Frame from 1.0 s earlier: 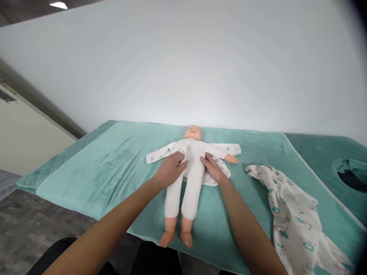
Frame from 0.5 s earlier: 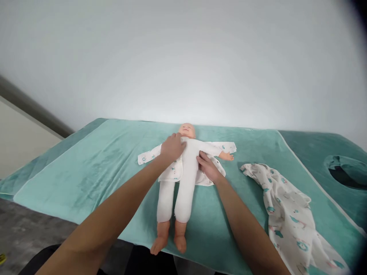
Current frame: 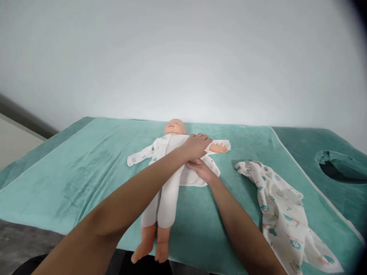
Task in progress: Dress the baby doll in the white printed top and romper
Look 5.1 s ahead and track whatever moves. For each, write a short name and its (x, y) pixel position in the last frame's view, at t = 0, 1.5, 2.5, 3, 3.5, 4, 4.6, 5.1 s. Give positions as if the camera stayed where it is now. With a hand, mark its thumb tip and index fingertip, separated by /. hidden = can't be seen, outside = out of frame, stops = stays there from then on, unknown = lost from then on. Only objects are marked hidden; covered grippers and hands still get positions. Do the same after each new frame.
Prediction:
baby doll: (170, 164) (170, 163) (166, 176) stops
white printed baby top: (178, 161) (188, 158) (134, 190) outside stops
white printed romper pants: (283, 212) (283, 212) (283, 212) (283, 212) (280, 210) (225, 227) (153, 200) (143, 202)
left hand: (205, 149)/(209, 143) (198, 143)/(201, 143) (147, 178)/(153, 168) (156, 179)/(159, 163) (150, 183)/(154, 175) (140, 194)/(147, 189) (86, 206)/(99, 190) (101, 218)/(118, 200)
right hand: (186, 163)/(181, 156) (200, 160)/(194, 145) (189, 205)/(189, 199) unknown

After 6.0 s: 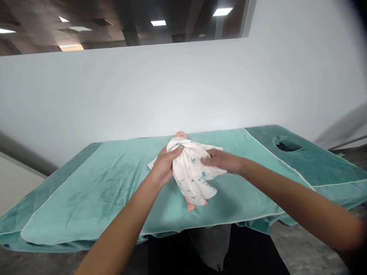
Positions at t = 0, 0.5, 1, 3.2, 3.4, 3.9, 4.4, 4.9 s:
white printed romper pants: (193, 170) (188, 194) (183, 188) (198, 205) (196, 203) (196, 192) (197, 179) (198, 174)
left hand: (186, 148)/(189, 145) (193, 161)/(195, 162) (194, 154)/(193, 159) (199, 205)/(203, 191) unknown
right hand: (198, 165)/(194, 170) (187, 211)/(180, 211) (183, 214)/(184, 211) (206, 193)/(203, 191) (204, 188)/(202, 188) (206, 183)/(203, 179) (209, 173)/(209, 172) (216, 172)/(211, 170)

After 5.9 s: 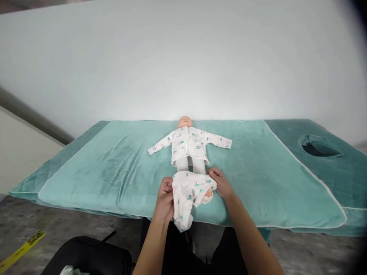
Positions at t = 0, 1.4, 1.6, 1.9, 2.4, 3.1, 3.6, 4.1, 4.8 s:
left hand: (177, 192)/(170, 183) (167, 172)/(179, 170) (179, 178)/(182, 170) (181, 178)/(181, 171) (178, 175)/(181, 169) (174, 173)/(178, 173) (183, 179)/(183, 170) unknown

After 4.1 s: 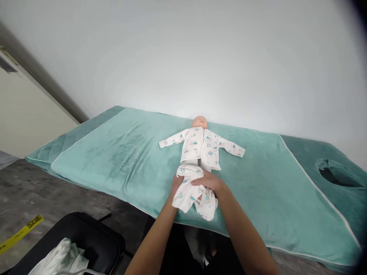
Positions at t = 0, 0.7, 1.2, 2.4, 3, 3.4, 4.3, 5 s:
white printed romper pants: (195, 192) (198, 191) (200, 189) (196, 190) (198, 191) (199, 192) (198, 203) (196, 206)
right hand: (191, 181)/(186, 174) (196, 184)/(190, 171) (199, 174)/(193, 166) (190, 185)/(186, 167) (197, 183)/(190, 172) (193, 185)/(190, 170) (194, 197)/(193, 194) (197, 197)/(198, 193)

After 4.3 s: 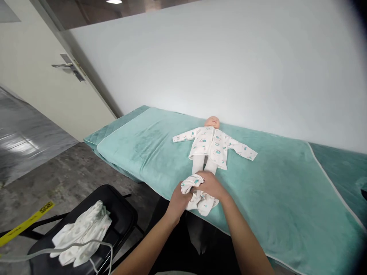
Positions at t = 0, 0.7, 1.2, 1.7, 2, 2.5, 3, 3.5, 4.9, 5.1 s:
white printed romper pants: (198, 195) (196, 197) (199, 193) (198, 189) (201, 181) (203, 183) (203, 183) (203, 184) (197, 185) (200, 185)
left hand: (194, 194)/(193, 184) (194, 194)/(195, 186) (193, 185)/(193, 180) (188, 179)/(187, 171) (188, 173)/(189, 163) (198, 158)/(200, 147) (171, 144)/(173, 145) (189, 166)/(189, 169) (185, 161)/(184, 163) (186, 170)/(186, 166)
right hand: (194, 187)/(194, 184) (197, 188)/(198, 184) (202, 187)/(202, 179) (200, 186)/(201, 179) (212, 174)/(210, 170) (206, 156)/(210, 150) (243, 162)/(245, 163) (213, 173)/(214, 174) (207, 183)/(210, 185) (217, 173)/(220, 176)

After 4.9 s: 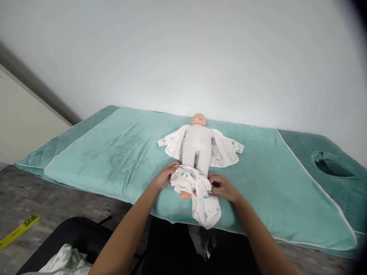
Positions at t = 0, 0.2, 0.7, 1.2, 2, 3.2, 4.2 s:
white printed romper pants: (197, 191) (200, 191) (200, 180) (200, 180) (200, 179) (201, 163) (198, 165)
left hand: (180, 168)/(179, 170) (183, 177)/(182, 173) (186, 154)/(182, 151) (186, 151)/(186, 147) (190, 155)/(186, 155) (188, 132)/(189, 130) (186, 146)/(187, 142)
right hand: (208, 187)/(212, 188) (216, 173)/(219, 176) (212, 166)/(210, 164) (212, 160)/(212, 163) (208, 157)/(207, 159) (209, 134)/(208, 136) (212, 145)/(211, 143)

